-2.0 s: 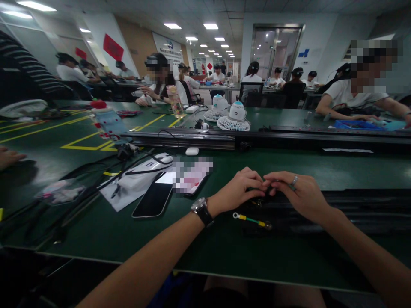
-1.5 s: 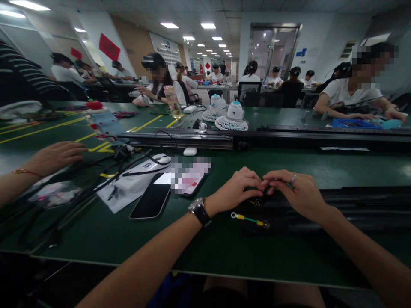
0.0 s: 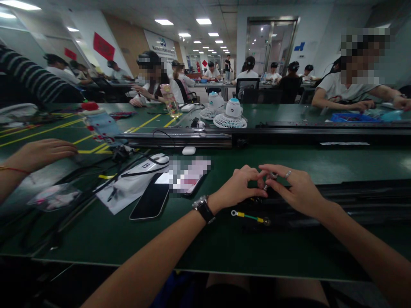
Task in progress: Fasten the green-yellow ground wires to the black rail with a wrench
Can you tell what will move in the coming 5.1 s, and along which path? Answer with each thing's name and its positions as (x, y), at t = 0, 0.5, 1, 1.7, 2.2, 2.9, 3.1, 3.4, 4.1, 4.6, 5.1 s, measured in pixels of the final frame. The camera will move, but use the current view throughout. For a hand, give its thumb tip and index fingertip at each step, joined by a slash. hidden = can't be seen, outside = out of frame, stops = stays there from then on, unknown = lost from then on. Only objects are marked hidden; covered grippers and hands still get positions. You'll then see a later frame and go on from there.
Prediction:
small metal socket wrench: (269, 181) (266, 185) (266, 186) (266, 188) (272, 178) (271, 178) stops
left hand: (267, 197)/(263, 190) (269, 199)/(264, 191) (265, 195)/(268, 195) (265, 197)/(267, 199) (266, 191)/(268, 192) (266, 191)/(268, 193) (265, 191)/(267, 192) (264, 191)/(265, 192) stops
right hand: (270, 181)/(260, 169) (270, 181)/(254, 171) (270, 183)/(255, 172) (269, 187)/(255, 181) (272, 179)/(262, 168) (271, 179)/(263, 170) (269, 179)/(261, 173) (267, 179)/(260, 171) (264, 185)/(262, 183) (265, 183)/(263, 185) (265, 185)/(263, 186)

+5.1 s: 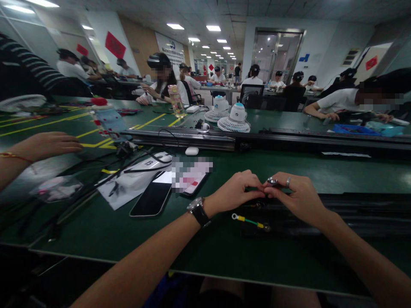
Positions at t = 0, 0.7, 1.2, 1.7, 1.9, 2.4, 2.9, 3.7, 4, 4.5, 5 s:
small metal socket wrench: (271, 182) (271, 184) (270, 184) (267, 184) (265, 185) (267, 192) (269, 189) (268, 183) (268, 183) (266, 186) (267, 187)
left hand: (266, 197)/(265, 198) (267, 199)/(266, 198) (266, 200)/(264, 198) (265, 200)/(261, 196) (264, 201)/(260, 196) (265, 211)/(263, 196) (266, 210)/(262, 190) (266, 200)/(263, 196) stops
right hand: (267, 189)/(266, 191) (268, 189)/(266, 192) (267, 190)/(266, 193) (264, 190)/(264, 193) (263, 192)/(263, 194) (265, 198)/(262, 200) (265, 196)/(263, 201) (265, 189)/(264, 192) (265, 190)/(263, 193) (264, 193)/(262, 195) (264, 194)/(263, 198)

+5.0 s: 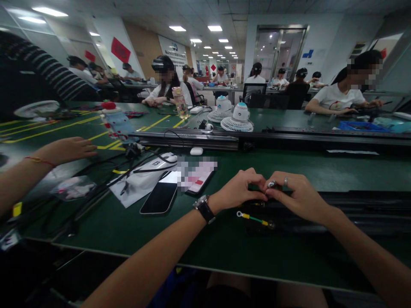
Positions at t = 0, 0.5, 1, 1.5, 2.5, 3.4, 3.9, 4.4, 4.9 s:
small metal socket wrench: (270, 185) (272, 185) (272, 184) (271, 184) (273, 185) (276, 181) (277, 179) (276, 181) (275, 182)
left hand: (269, 201)/(266, 195) (270, 202)/(267, 195) (270, 201)/(268, 195) (270, 201)/(268, 197) (274, 203)/(266, 194) (270, 188)/(268, 193) (269, 190)/(270, 192) stops
right hand: (268, 192)/(267, 195) (268, 192)/(268, 195) (269, 192)/(268, 194) (269, 193)/(268, 194) (272, 192)/(265, 192) (275, 185)/(268, 186) (276, 183)/(271, 187) stops

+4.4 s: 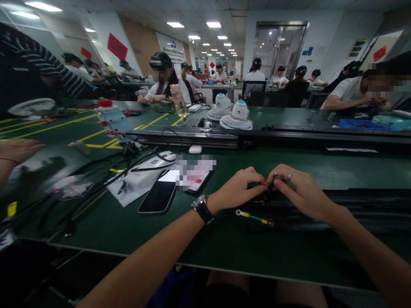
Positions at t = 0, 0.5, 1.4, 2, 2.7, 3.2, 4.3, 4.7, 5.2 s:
left hand: (268, 189)/(268, 192) (267, 191)/(266, 194) (267, 192)/(268, 195) (268, 193)/(271, 197) (268, 192)/(269, 194) (268, 193)/(269, 193) (272, 197)/(265, 193) (271, 197)/(266, 193) (267, 192)/(267, 197)
right hand: (275, 182)/(269, 186) (274, 183)/(268, 188) (274, 183)/(269, 188) (274, 181)/(269, 188) (275, 180)/(269, 185) (275, 180)/(266, 178) (274, 181)/(262, 167) (275, 180)/(263, 168) (273, 180)/(263, 178)

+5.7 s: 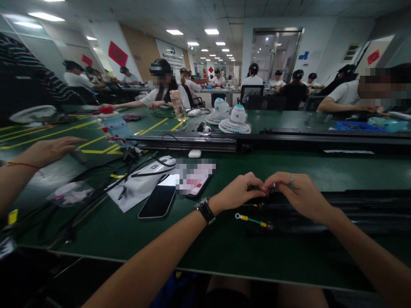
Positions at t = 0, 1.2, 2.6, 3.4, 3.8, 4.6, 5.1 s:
right hand: (276, 184)/(265, 189) (272, 185)/(267, 185) (272, 185)/(269, 181) (272, 184)/(266, 183) (272, 184)/(267, 183) (274, 182)/(267, 186) (274, 183)/(267, 187)

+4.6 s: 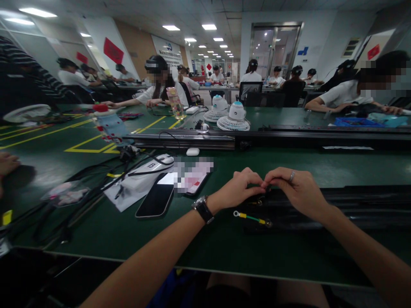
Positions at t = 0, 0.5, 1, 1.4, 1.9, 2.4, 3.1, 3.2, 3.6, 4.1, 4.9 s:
small metal socket wrench: (268, 187) (269, 188) (269, 189) (269, 190) (269, 191) (268, 191) (268, 191) (268, 191) (274, 185) stops
left hand: (265, 193)/(266, 193) (265, 193)/(265, 194) (266, 194)/(266, 195) (267, 196)/(266, 194) (267, 194)/(268, 193) (267, 194)/(267, 193) (267, 195)/(266, 195) (267, 194)/(267, 193) (265, 199)/(268, 194) (262, 207)/(266, 206) (263, 205)/(264, 205)
right hand: (272, 180)/(265, 184) (272, 180)/(265, 184) (272, 181)/(266, 185) (272, 183)/(267, 188) (273, 183)/(268, 187) (273, 183)/(267, 188) (273, 183)/(266, 189) (273, 182)/(267, 187) (280, 173)/(275, 173) (283, 172)/(278, 171) (279, 174)/(273, 173)

